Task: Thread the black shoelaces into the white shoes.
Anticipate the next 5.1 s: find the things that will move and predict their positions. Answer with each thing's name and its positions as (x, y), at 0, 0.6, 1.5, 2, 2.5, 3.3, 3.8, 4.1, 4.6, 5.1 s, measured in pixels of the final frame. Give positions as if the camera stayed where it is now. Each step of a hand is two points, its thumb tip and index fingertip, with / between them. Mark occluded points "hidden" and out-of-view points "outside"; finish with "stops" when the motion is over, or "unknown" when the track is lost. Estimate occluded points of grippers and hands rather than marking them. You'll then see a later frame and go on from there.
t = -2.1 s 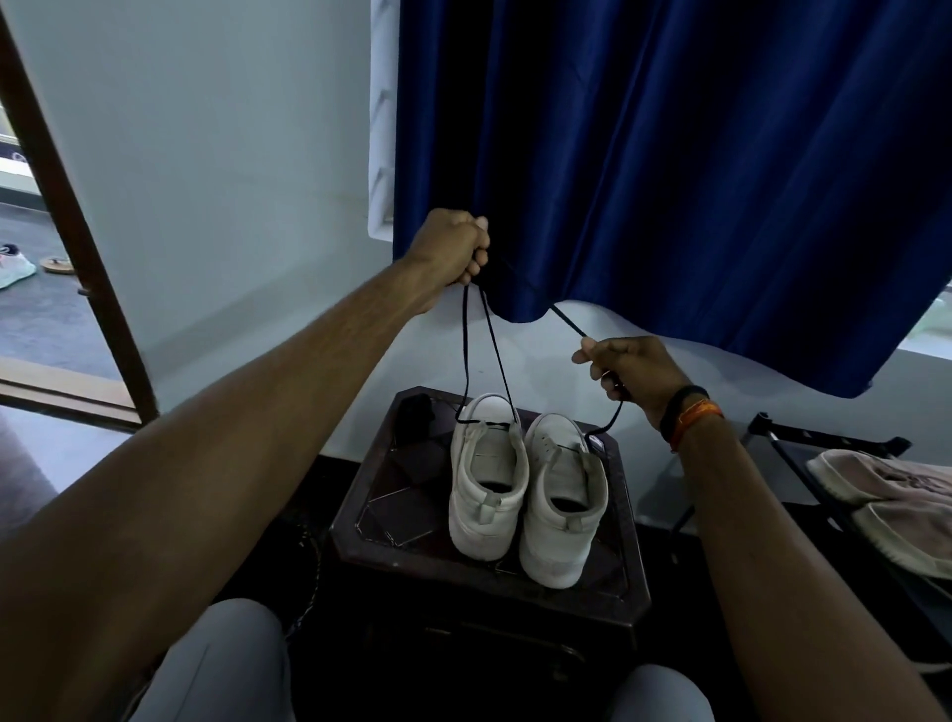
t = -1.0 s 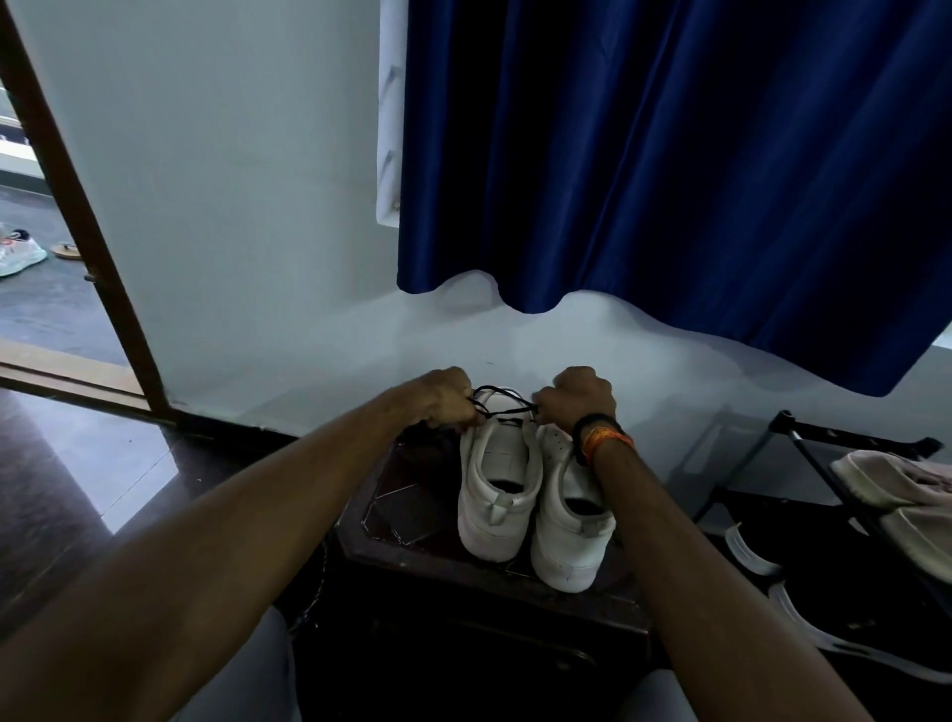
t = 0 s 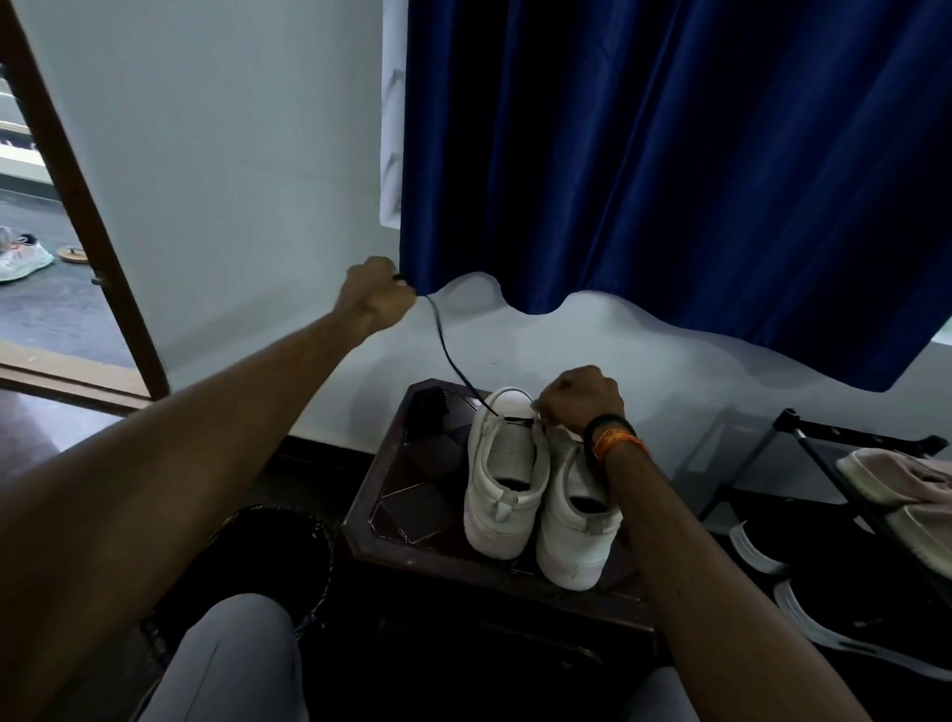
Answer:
black shoelace: (452, 362) (517, 364) (485, 351) (509, 373) (499, 366) (502, 370) (539, 369) (537, 368) (539, 371) (551, 339)
left hand: (409, 287)/(401, 290) (526, 306)/(527, 317) (528, 292)/(538, 287) (538, 333)/(543, 330) (527, 326)/(538, 329) (527, 325)/(536, 325) (538, 324)/(541, 322) (539, 330)/(545, 329) (544, 330)/(545, 336) (533, 335)/(511, 337)
right hand: (541, 406)/(546, 406) (558, 318)/(559, 320) (580, 343)/(556, 313) (557, 335)/(551, 338) (568, 336)/(562, 327) (565, 327)/(562, 329) (554, 329)/(552, 323) (550, 327)/(546, 321) (554, 327)/(545, 323) (565, 262)/(562, 264)

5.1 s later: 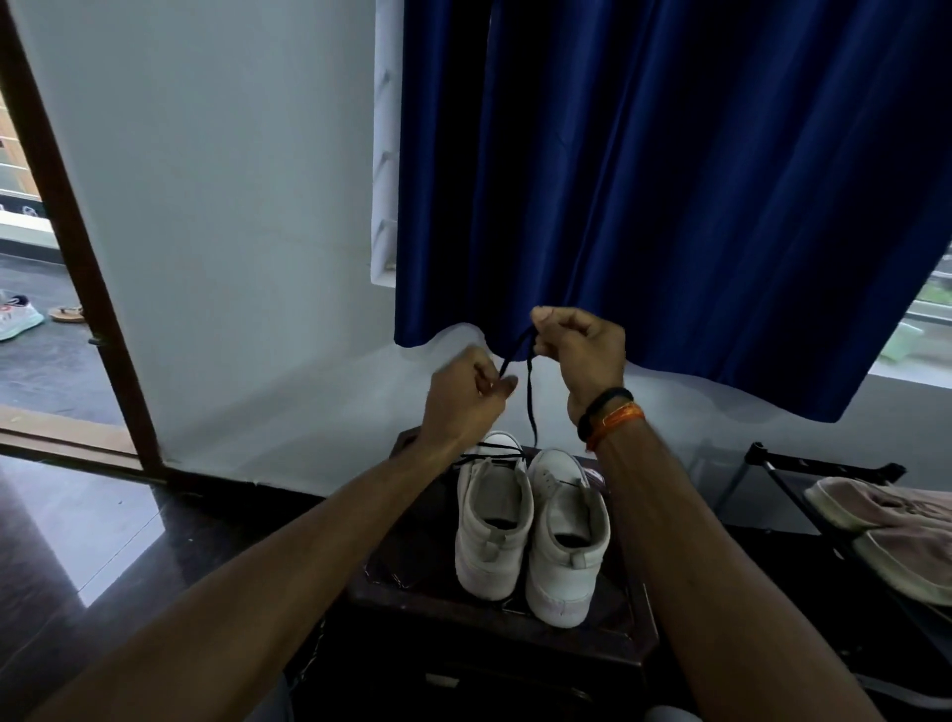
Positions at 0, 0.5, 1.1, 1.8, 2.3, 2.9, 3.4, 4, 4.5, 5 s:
black shoelace: (530, 384) (500, 363) (551, 292) (540, 281) (563, 242) (566, 230) (561, 236) (559, 247) (485, 367) (477, 378)
left hand: (513, 381)/(494, 384) (539, 477)/(529, 488) (533, 465)/(524, 472) (561, 68)/(559, 75) outside outside outside outside (512, 128)/(518, 131) (504, 319)/(504, 322)
right hand: (538, 317)/(536, 318) (557, 149)/(557, 162) outside/(597, 12) (584, 20)/(587, 24) outside outside outside outside (660, 142)/(645, 148) (532, 335)/(524, 339)

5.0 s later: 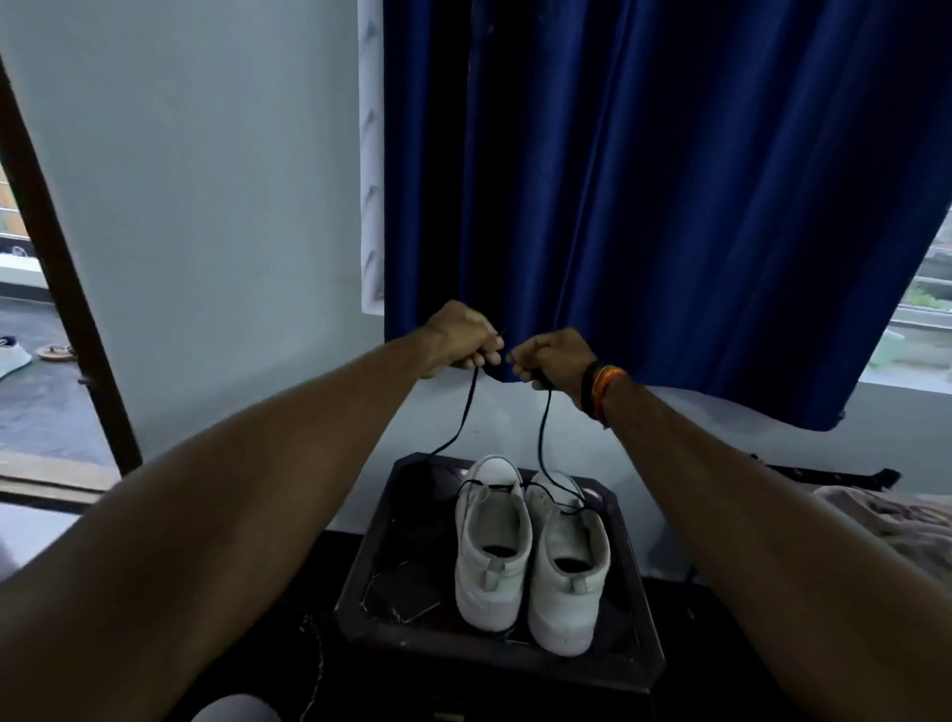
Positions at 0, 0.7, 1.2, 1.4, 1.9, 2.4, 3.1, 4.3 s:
black shoelace: (470, 405) (483, 482) (491, 476) (480, 471) (470, 470) (468, 471) (465, 472) (473, 469)
white sneaker: (492, 545) (492, 545) (502, 541) (503, 542) (501, 538) (497, 540) (491, 541) (484, 507)
left hand: (494, 346)/(494, 349) (480, 466)/(466, 459) (486, 484)/(471, 476) (475, 490)/(471, 482) (477, 491)/(474, 474) (467, 490)/(469, 477) (465, 489)/(468, 476) (464, 472)/(469, 475)
right hand: (522, 360)/(514, 364) (497, 477)/(496, 476) (500, 479)/(493, 473) (498, 488)/(492, 476) (490, 481)/(491, 465) (485, 484)/(485, 480) (479, 477)/(478, 472) (491, 488)/(479, 476)

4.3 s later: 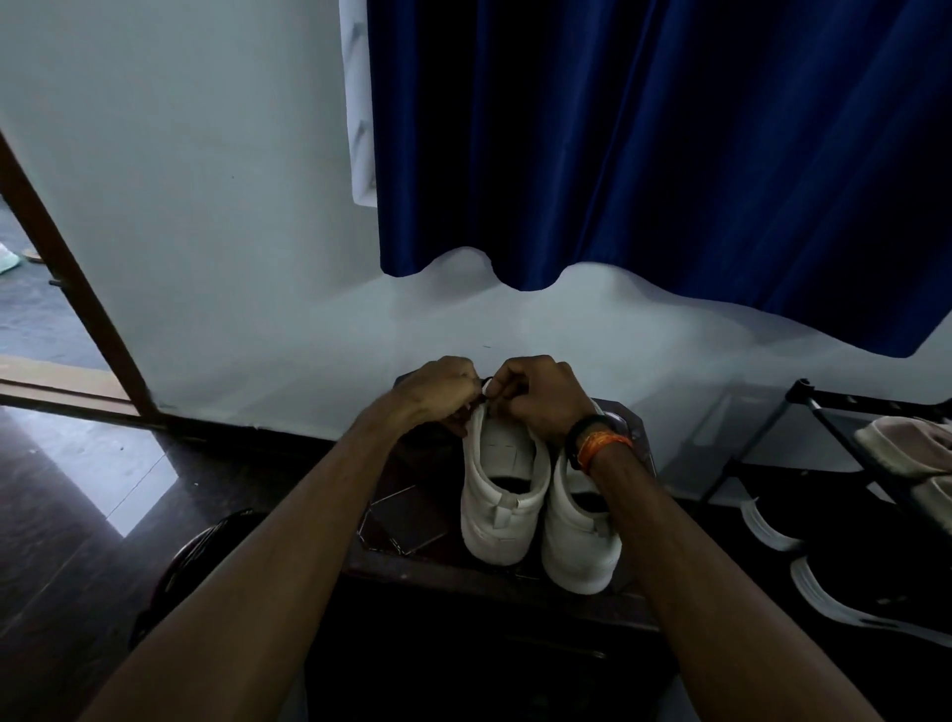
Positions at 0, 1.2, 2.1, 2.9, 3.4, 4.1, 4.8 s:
black shoelace: (483, 390) (488, 386) (484, 371) (484, 341) (477, 329) (501, 354) (483, 325)
left hand: (473, 393)/(478, 397) (495, 394)/(487, 398) (507, 338)/(498, 356) (483, 350)/(486, 360) (466, 302)/(478, 307) (494, 403)/(502, 390) (482, 325)/(482, 322)
right hand: (504, 412)/(490, 398) (509, 405)/(494, 391) (483, 392)/(482, 395) (494, 394)/(504, 389) (481, 391)/(479, 393) (515, 323)/(510, 324) (484, 392)/(482, 394)

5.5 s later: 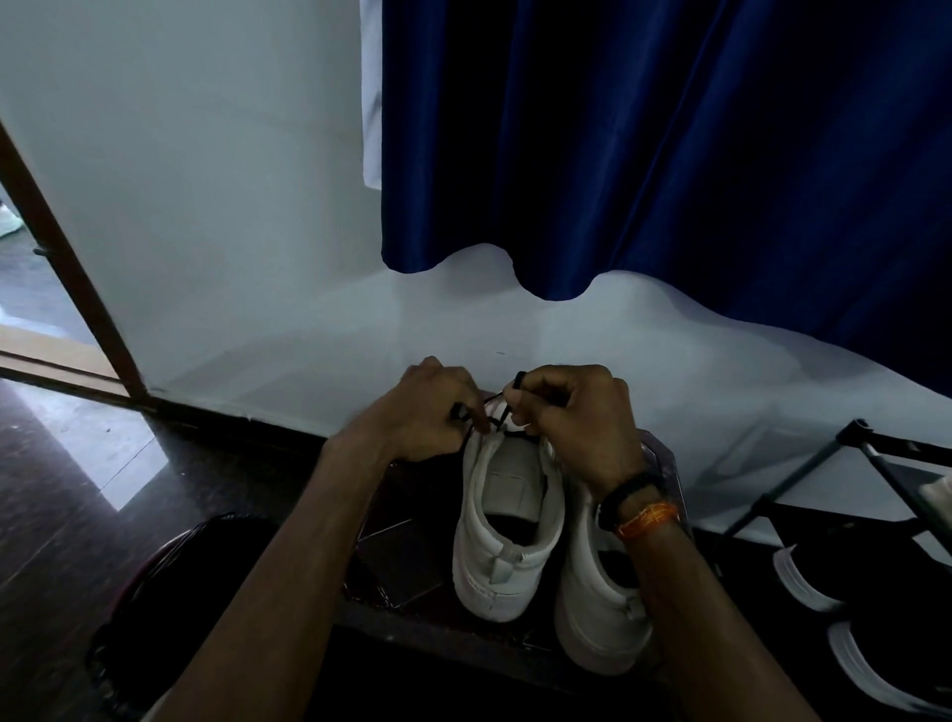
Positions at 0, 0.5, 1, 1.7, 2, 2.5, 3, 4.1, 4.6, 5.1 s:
black shoelace: (501, 414) (516, 390) (489, 381) (467, 383) (381, 389) (421, 441) (468, 427) (503, 403) (548, 355) (490, 375)
left hand: (458, 429)/(489, 432) (495, 420)/(488, 425) (472, 386)/(468, 398) (430, 324)/(435, 332) (357, 286)/(360, 293) (384, 431)/(366, 452) (449, 411)/(436, 409) (506, 351)/(509, 340) (479, 360)/(488, 365) (506, 325)/(523, 292)
right hand: (509, 393)/(507, 399) (510, 412)/(513, 414) (542, 439)/(533, 429) (544, 436)/(554, 418) (542, 434)/(520, 393) (537, 432)/(512, 416) (534, 433)/(508, 412) (508, 408)/(499, 390) (619, 364)/(607, 354) (516, 367)/(517, 374)

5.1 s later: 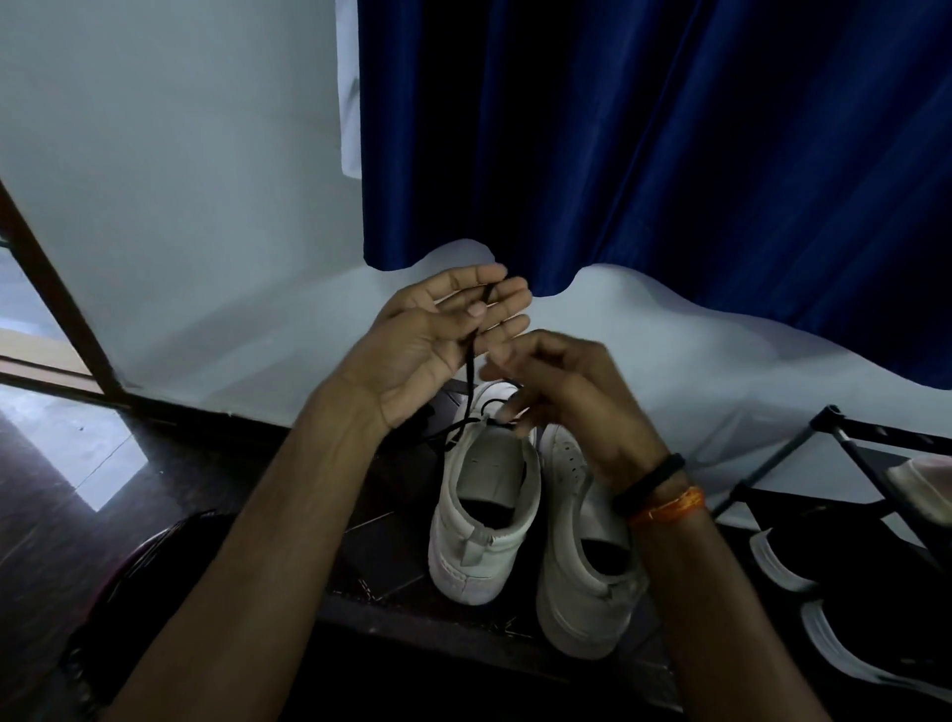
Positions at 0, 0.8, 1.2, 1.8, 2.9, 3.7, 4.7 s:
black shoelace: (470, 365) (475, 371) (506, 363) (515, 356) (522, 372) (522, 427) (532, 429)
left hand: (485, 315)/(503, 281) (421, 337)/(417, 346) (528, 391)/(536, 359) (502, 342)/(499, 353) (518, 374)/(521, 369) (520, 428)/(522, 425) (526, 434)/(528, 430)
right hand: (496, 357)/(497, 364) (554, 354)/(557, 370) (521, 370)/(528, 363) (534, 374)/(527, 368) (528, 357)/(541, 364) (552, 439)/(553, 443) (551, 435)/(552, 439)

